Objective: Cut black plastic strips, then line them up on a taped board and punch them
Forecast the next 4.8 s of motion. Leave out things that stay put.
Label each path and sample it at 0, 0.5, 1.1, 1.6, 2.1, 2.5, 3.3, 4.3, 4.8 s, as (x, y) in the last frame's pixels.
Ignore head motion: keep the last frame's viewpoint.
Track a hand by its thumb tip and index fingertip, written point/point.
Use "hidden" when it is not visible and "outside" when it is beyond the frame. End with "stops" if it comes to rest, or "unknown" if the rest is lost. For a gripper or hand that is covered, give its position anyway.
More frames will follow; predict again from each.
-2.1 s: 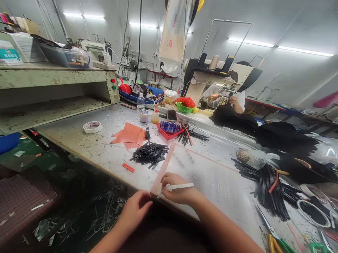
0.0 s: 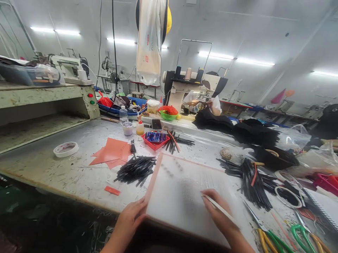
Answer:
thin white tape roll: (220, 209) (213, 219) (196, 212) (175, 201) (164, 193) (163, 193) (164, 192) (170, 154) (170, 157)
left hand: (147, 212)/(148, 202) (153, 222)/(150, 204) (149, 221)/(150, 205) (146, 227)/(150, 207) (148, 224)/(151, 207) (149, 219)/(152, 209) (147, 215)/(152, 210) (147, 216)/(152, 211) (152, 199)/(158, 190)
right hand: (204, 197)/(202, 197) (195, 211)/(193, 206) (174, 206)/(173, 209) (162, 210)/(149, 207) (152, 207)/(144, 204) (152, 206)/(144, 204) (150, 204)/(147, 202) (162, 164)/(162, 162) (163, 164)/(162, 164)

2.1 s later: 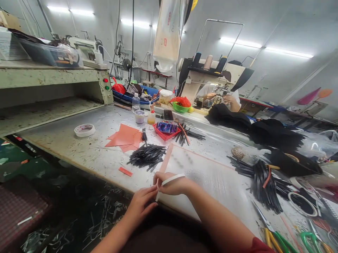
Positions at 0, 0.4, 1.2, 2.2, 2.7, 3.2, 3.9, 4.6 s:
thin white tape roll: (173, 179) (173, 179) (173, 178) (181, 144) (181, 147) (182, 143) (183, 139) (183, 139)
left hand: (157, 203)/(160, 190) (158, 199)/(160, 191) (156, 196)/(160, 192) (156, 196)/(160, 193) (162, 182)/(167, 175) (168, 168)/(172, 163) (164, 169)/(172, 159) (177, 154)/(177, 147)
right hand: (162, 190)/(154, 186) (161, 189)/(154, 186) (159, 186)/(156, 185) (172, 152)/(172, 150) (173, 153)/(172, 153) (173, 149)/(172, 147) (173, 140)/(174, 141) (172, 140)/(173, 141)

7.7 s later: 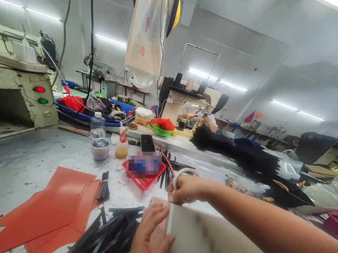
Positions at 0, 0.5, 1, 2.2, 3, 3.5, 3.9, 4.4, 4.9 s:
thin white tape roll: (186, 184) (182, 189) hidden (205, 197) stops
white plastic punching board: (214, 238) (215, 244) outside outside outside hidden hidden hidden hidden
left hand: (167, 235)/(166, 211) (170, 231)/(169, 209) (172, 227)/(168, 200) unknown

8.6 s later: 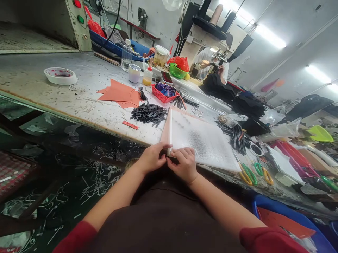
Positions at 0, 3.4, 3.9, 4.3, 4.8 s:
white plastic punching board: (201, 141) hidden hidden hidden (233, 134)
beige masking tape roll: hidden (258, 110) (267, 105) (265, 116) (241, 142)
right hand: (170, 155)/(172, 157) (259, 109)/(259, 109) (271, 104)/(267, 105) (273, 113)/(257, 111) (242, 147)/(242, 137)

